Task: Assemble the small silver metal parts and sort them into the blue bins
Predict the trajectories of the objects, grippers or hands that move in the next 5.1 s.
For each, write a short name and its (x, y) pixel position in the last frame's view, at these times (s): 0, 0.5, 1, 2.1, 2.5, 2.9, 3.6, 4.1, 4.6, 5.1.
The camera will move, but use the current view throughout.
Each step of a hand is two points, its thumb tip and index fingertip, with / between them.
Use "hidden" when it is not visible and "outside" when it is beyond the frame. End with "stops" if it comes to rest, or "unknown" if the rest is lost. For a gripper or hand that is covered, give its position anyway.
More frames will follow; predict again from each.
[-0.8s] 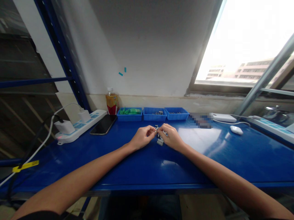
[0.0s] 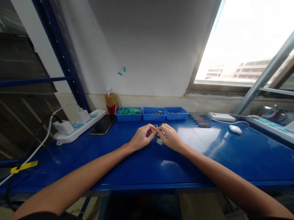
small silver metal part: hidden hidden hidden hidden hidden (156, 134) (153, 128) stops
left hand: (157, 133)/(156, 131) (155, 130)/(155, 134) (156, 131)/(155, 131) (158, 144)/(158, 142) (157, 144)/(157, 140) (157, 138)/(155, 138) (152, 130)/(152, 127) (151, 129)/(151, 132) (153, 131)/(153, 130) (152, 130)/(152, 128)
right hand: (158, 131)/(158, 134) (158, 132)/(156, 132) (158, 131)/(157, 131) (168, 118)/(169, 118) (162, 128)/(157, 126) (159, 133)/(154, 133) (155, 130)/(155, 130) stops

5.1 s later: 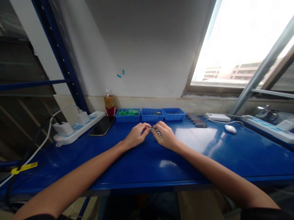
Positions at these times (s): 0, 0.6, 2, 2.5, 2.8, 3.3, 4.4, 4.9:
right hand: (153, 131)/(153, 131) (153, 132)/(152, 129) (154, 130)/(154, 131) (153, 130)/(153, 130) (154, 130)/(153, 130) (154, 130)/(153, 130) (163, 115)/(160, 113) (162, 130)/(155, 128)

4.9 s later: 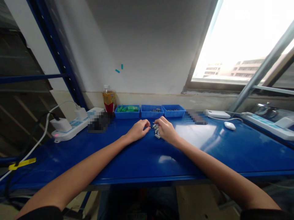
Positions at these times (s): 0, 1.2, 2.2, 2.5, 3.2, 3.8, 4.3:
left hand: (150, 128)/(149, 127) (153, 129)/(153, 127) (154, 128)/(154, 126) (152, 124)/(152, 127) (153, 132)/(157, 130) (154, 130)/(152, 131) (153, 125)/(152, 129)
right hand: (161, 126)/(154, 125) (156, 128)/(155, 127) (155, 125)/(156, 130) (155, 127)/(154, 125) (168, 110)/(169, 108) (156, 126)/(156, 126) (154, 128)/(154, 128)

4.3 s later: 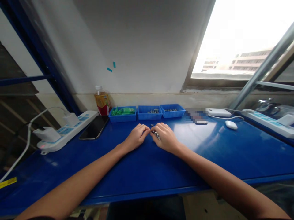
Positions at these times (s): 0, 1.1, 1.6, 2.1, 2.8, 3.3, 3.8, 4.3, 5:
left hand: (150, 131)/(149, 134) (150, 132)/(152, 132) (150, 132)/(150, 132) (151, 134)/(151, 131) (151, 135)/(151, 130) (149, 131)/(150, 134) (150, 132)/(150, 131) (150, 134)/(151, 128) (148, 131)/(149, 135)

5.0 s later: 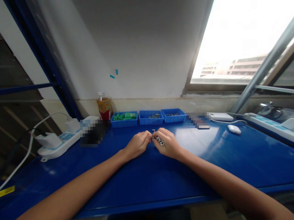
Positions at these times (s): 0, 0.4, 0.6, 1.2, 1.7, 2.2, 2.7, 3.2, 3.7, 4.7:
left hand: (151, 136)/(151, 141) (154, 140)/(153, 137) (152, 137)/(153, 138) (153, 139)/(153, 134) (152, 138)/(153, 137) (153, 140)/(154, 139) (151, 134)/(152, 139) (154, 140)/(153, 135) (152, 136)/(152, 136) (151, 136)/(150, 138)

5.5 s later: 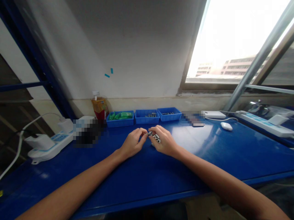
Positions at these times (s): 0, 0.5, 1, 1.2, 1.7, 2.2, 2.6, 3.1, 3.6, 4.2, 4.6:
small silver metal part: (149, 133) (155, 130) hidden hidden hidden hidden hidden hidden hidden hidden hidden
left hand: (147, 135)/(147, 136) (148, 137)/(151, 132) (148, 137)/(149, 130) (150, 134)/(148, 133) (145, 133)/(146, 136) (148, 136)/(149, 130) (146, 131)/(146, 135) (149, 135)/(149, 132) (148, 133)/(149, 131) (146, 132)/(146, 138) (148, 134)/(148, 133)
right hand: (150, 136)/(149, 133) (155, 129)/(157, 134) (167, 106)/(169, 104) (159, 117)/(159, 115) (149, 137)/(148, 134) (150, 133)/(149, 135) (149, 136)/(148, 131) (151, 131)/(151, 136) (153, 130)/(155, 134) (150, 135)/(149, 132) (150, 131)/(150, 133)

